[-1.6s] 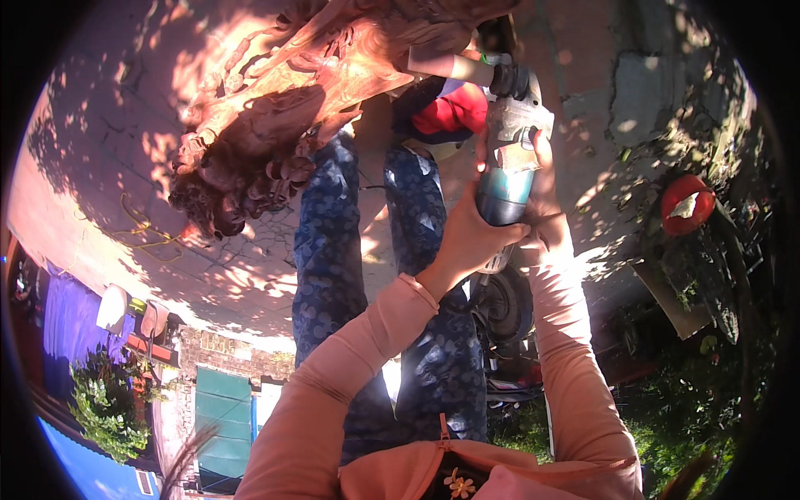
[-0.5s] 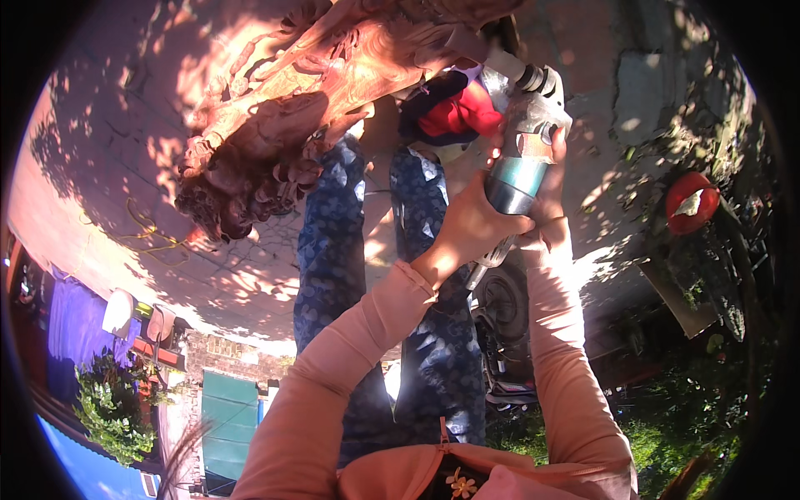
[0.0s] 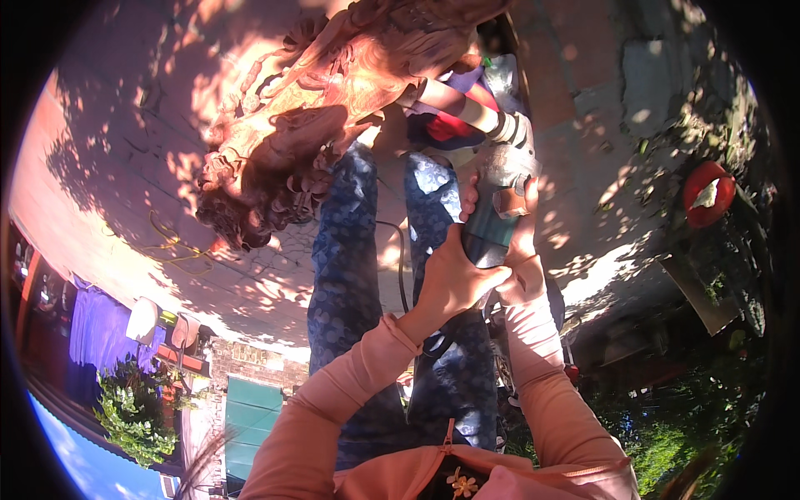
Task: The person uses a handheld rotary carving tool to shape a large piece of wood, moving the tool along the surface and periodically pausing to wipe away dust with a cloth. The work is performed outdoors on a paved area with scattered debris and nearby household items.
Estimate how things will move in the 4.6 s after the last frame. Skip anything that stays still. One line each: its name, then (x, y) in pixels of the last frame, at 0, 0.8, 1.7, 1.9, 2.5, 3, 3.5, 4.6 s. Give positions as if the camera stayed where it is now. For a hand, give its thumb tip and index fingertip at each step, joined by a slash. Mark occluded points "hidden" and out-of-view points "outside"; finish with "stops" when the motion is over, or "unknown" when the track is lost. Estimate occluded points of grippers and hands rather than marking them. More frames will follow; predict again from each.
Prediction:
teal angle grinder with sanding drum: (502, 194) (413, 187) (404, 172) (415, 170) (413, 175) (410, 176) (418, 176) (427, 176)
left hand: (508, 272)/(467, 235) (411, 254)/(379, 228) (408, 235)/(379, 212) (414, 237)/(387, 212) (410, 241)/(381, 210) (405, 244)/(382, 212) (410, 245)/(385, 212) (415, 256)/(396, 209)
right hand: (539, 177)/(474, 175) (448, 183)/(393, 181) (440, 165)/(380, 163) (451, 167)/(389, 159) (449, 172)/(390, 162) (447, 171)/(388, 160) (452, 170)/(395, 155) (463, 174)/(400, 166)

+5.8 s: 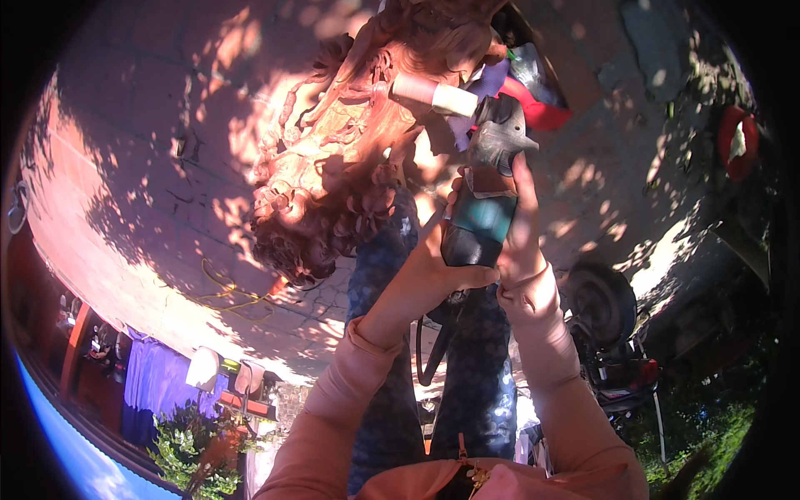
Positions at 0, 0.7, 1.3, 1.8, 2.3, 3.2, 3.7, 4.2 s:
teal angle grinder with sanding drum: (490, 177) (485, 172) (483, 192) (466, 195) (481, 206) (484, 210) (488, 207) (467, 202)
left hand: (493, 278)/(482, 229) (478, 274)/(477, 222) (479, 289)/(469, 237) (460, 288)/(449, 234) (469, 295)/(463, 241) (471, 297)/(465, 241) (474, 297)/(471, 243) (456, 288)/(442, 232)
right hand: (521, 159)/(464, 170) (518, 152)/(463, 169) (518, 177)/(459, 180) (506, 184)/(445, 181) (518, 188)/(458, 187) (519, 191)/(464, 191) (520, 188)/(467, 182) (503, 191)/(445, 183)

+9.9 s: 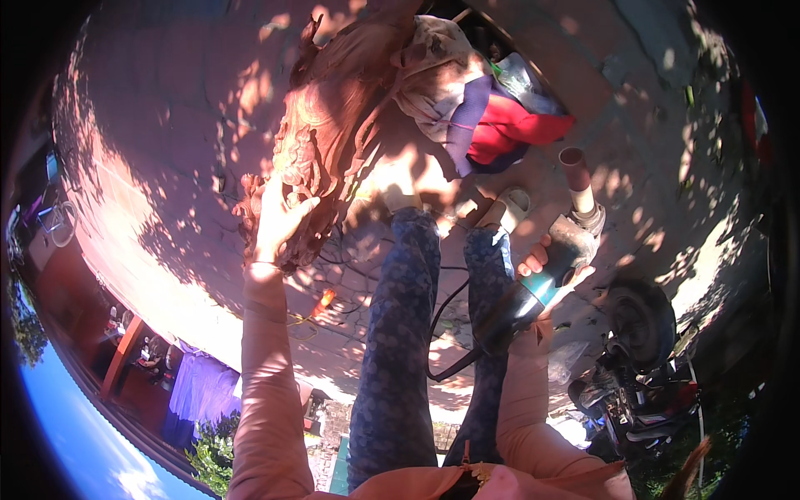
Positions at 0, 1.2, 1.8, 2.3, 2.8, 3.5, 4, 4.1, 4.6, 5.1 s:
teal angle grinder with sanding drum: (556, 262) (550, 285) (552, 285) (561, 285) (561, 279) (521, 288) (569, 299) (594, 301) (638, 130) (566, 2)
large carved wooden sculpture: (328, 119) (323, 113) (342, 127) (364, 137) (383, 148) stops
left hand: (314, 201)/(296, 169) outside (536, 60)/(531, 52) (547, 46)/(524, 33) (471, 274)/(449, 236) (525, 353)/(480, 313) (560, 373)/(522, 327) (586, 378)/(549, 324) (697, 316)/(602, 230) unknown
right hand: (598, 272)/(549, 242) (588, 295)/(552, 257) (587, 290)/(551, 258) (592, 295)/(553, 267) (597, 298)/(549, 277) (559, 278)/(500, 276) (622, 297)/(555, 279) (656, 298)/(583, 274) unknown

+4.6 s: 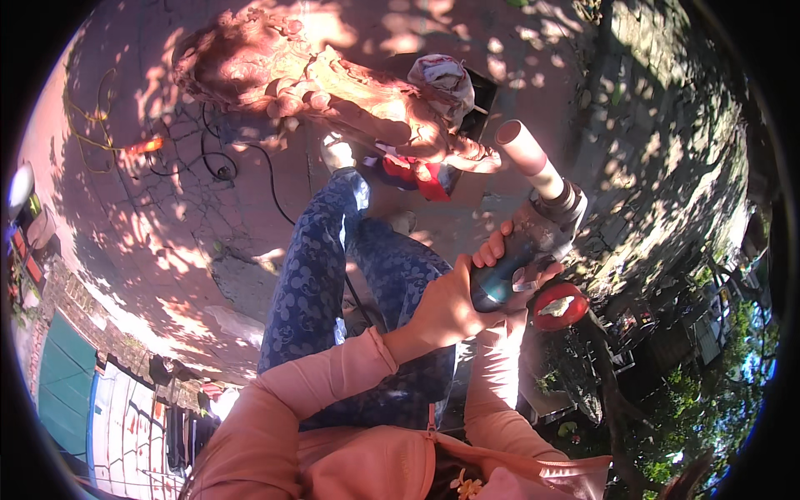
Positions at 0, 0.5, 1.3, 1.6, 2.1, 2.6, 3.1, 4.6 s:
teal angle grinder with sanding drum: (522, 252) (543, 205) (521, 159) (510, 164) (520, 171) (522, 166) (486, 128) (479, 137)
left hand: (501, 317)/(474, 266) (570, 255)/(543, 212) (551, 202)/(524, 173) (543, 204)/(522, 175) (552, 207)/(534, 180) (555, 220)/(522, 198) (526, 178)/(480, 161) (519, 177)/(479, 178)
right hand: (571, 273)/(506, 227) (552, 202)/(524, 183) (519, 146)/(499, 154) (506, 153)/(492, 157) (511, 161)/(501, 163) (531, 136)/(497, 164) (503, 94)/(464, 128) (496, 105)/(458, 136)

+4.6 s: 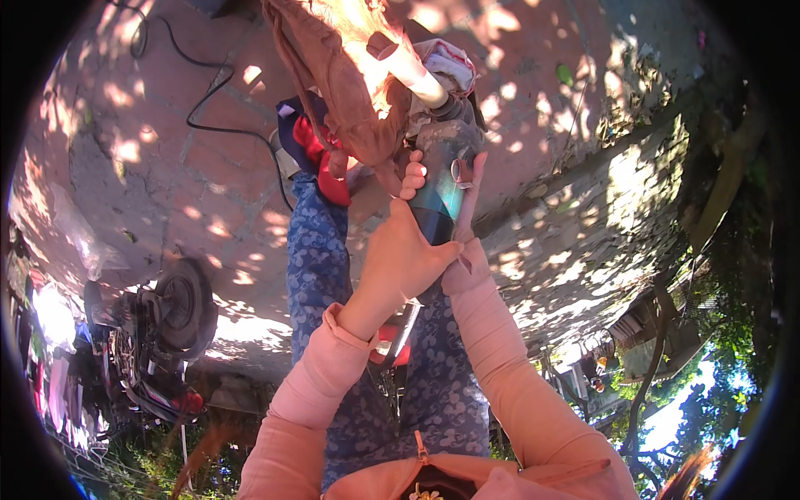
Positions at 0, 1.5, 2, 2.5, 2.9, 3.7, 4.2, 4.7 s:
teal angle grinder with sanding drum: (444, 172) (445, 185) (452, 188) (458, 179) (451, 197) (447, 188) (448, 201) (462, 192)
left hand: (461, 251)/(405, 215) (466, 262)/(415, 219) (476, 260)/(422, 213) (473, 257)/(431, 204) (466, 279)/(438, 224) (455, 275)/(434, 220) (457, 285)/(435, 225) (476, 273)/(433, 213)
right hand: (487, 153)/(421, 154) (485, 160)/(420, 176) (495, 157)/(427, 173) (500, 148)/(432, 161) (492, 165)/(422, 180) (491, 154)/(422, 169) (486, 166)/(424, 180) (502, 160)/(433, 174)

